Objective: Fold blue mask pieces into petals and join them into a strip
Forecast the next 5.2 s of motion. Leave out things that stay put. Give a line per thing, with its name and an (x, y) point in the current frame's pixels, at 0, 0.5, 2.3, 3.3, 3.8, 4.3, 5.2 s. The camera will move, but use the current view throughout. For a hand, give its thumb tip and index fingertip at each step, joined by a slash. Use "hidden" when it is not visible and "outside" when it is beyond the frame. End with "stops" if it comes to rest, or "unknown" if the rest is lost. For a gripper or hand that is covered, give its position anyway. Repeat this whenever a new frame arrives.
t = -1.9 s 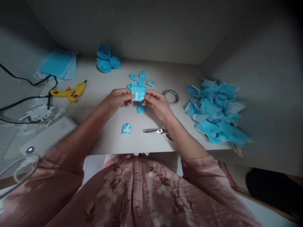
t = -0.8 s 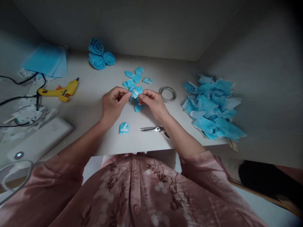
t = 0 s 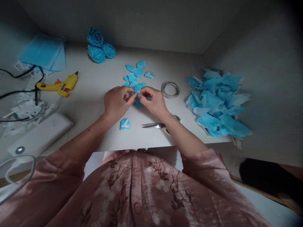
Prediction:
strip of joined blue petals: (139, 89) (140, 90) (140, 82) (110, 74) (116, 83) (110, 79) (121, 88)
left hand: (134, 96)/(134, 96) (134, 97)/(135, 99) (80, 92)/(87, 92) (100, 70)/(106, 69) (108, 78)/(112, 80) (100, 75)/(107, 74) (114, 82)/(116, 87)
right hand: (137, 95)/(141, 98) (138, 95)/(140, 98) (150, 83)/(150, 88) (142, 86)/(137, 86) (140, 97)/(134, 96) (121, 97)/(118, 94) (158, 89)/(156, 81)

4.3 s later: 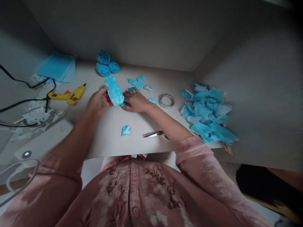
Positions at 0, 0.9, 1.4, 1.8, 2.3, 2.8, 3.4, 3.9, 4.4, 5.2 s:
strip of joined blue petals: (115, 91) (124, 98) (123, 99) (123, 98) (124, 98) (124, 98) (123, 100) (123, 101) (123, 97) (123, 97)
blue petal with white tape: hidden (148, 94) (142, 111) (150, 113) (144, 110) (152, 112) (144, 96) (143, 105) (139, 112) (142, 110)
blue petal with white tape: hidden (154, 97) (149, 107) (155, 108) (152, 106) (156, 102) (151, 95) (149, 101) (146, 107) (148, 102)
left hand: (106, 87)/(112, 86) (118, 93)/(120, 97) (118, 93)/(120, 96) (119, 92)/(120, 97) (120, 92)/(120, 97) (117, 94)/(120, 97) (119, 94)/(119, 98) (114, 95)/(116, 97) (137, 104)/(138, 104) (144, 103)/(144, 105)
right hand: (123, 106)/(120, 103) (156, 100)/(154, 93) (152, 100)/(149, 101) (154, 100)/(151, 98) (154, 99)/(151, 92) (151, 105)/(151, 93) (150, 98)/(149, 94) (150, 92)/(152, 100) (150, 100)/(147, 105) (150, 96)/(148, 87)

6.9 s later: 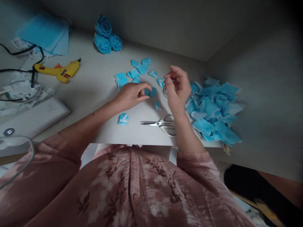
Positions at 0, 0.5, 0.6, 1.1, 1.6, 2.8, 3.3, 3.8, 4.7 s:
blue petal with white tape: (123, 119) (123, 119) (123, 119) (123, 119) (123, 119) (123, 119) (123, 119) (123, 119) (135, 89)
folded blue petal: (129, 102) (129, 102) (129, 102) (158, 107) (158, 107) hidden hidden hidden hidden
left hand: (145, 97)/(150, 92) (132, 69)/(127, 75) (128, 69)/(125, 75) (117, 67)/(118, 74) (105, 69)/(112, 71) (106, 69)/(111, 70) (106, 68)/(113, 70) (105, 67)/(112, 69) (136, 88)/(132, 90)
right hand: (168, 79)/(165, 69) (132, 105)/(130, 102) (131, 105)/(128, 103) (164, 83)/(158, 79) (149, 75)/(143, 67) (155, 74)/(151, 70) (142, 98)/(139, 98) (127, 114)/(125, 115) (138, 85)/(138, 81)

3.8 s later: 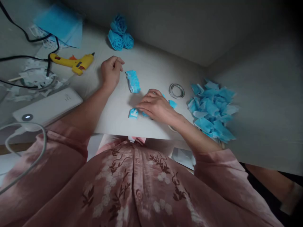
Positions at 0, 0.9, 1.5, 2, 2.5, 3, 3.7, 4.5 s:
blue petal with white tape: (134, 113) (148, 85) (148, 86) (149, 80) (152, 80) (154, 83) stops
left hand: (118, 62)/(124, 65) (150, 84)/(144, 86) (149, 86)/(143, 87) (148, 85)/(148, 88) (147, 86)/(147, 90) (145, 87)/(147, 91) (147, 87)/(148, 90) (146, 86)/(147, 88)
right hand: (139, 108)/(136, 110) (152, 82)/(151, 78) (154, 86)/(152, 90) (155, 84)/(153, 88) (153, 86)/(150, 91) stops

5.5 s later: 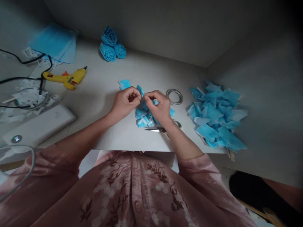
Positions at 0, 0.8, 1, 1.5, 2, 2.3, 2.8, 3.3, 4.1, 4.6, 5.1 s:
left hand: (138, 98)/(138, 99) (138, 97)/(139, 99) (138, 98)/(138, 99) (141, 96)/(140, 98) (138, 97)/(139, 98) (137, 98)/(139, 99) (138, 87)/(137, 90) (140, 97)/(134, 99) (136, 90)/(132, 92) (138, 97)/(140, 98) (137, 97)/(140, 100)
right hand: (145, 96)/(143, 100) (144, 96)/(142, 101) (144, 96)/(142, 101) (145, 96)/(143, 99) (144, 96)/(143, 100) (147, 95)/(145, 98) (148, 90)/(147, 96) (141, 95)/(145, 101) (142, 95)/(144, 99) (143, 96)/(143, 100) (143, 98)/(142, 101)

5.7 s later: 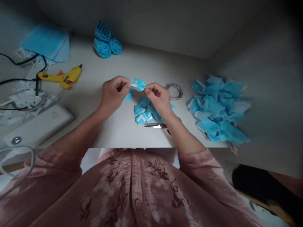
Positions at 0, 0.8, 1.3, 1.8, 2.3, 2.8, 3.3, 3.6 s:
blue petal with white tape: (138, 84) (142, 82) (139, 82) (137, 95) (136, 96) (140, 92) stops
right hand: (143, 88)/(144, 93) (146, 85)/(147, 90) (144, 87)/(144, 92) (141, 88)/(139, 92) (137, 94)/(140, 97) (142, 91)/(143, 95) (141, 93)/(140, 97) (141, 93)/(140, 97)

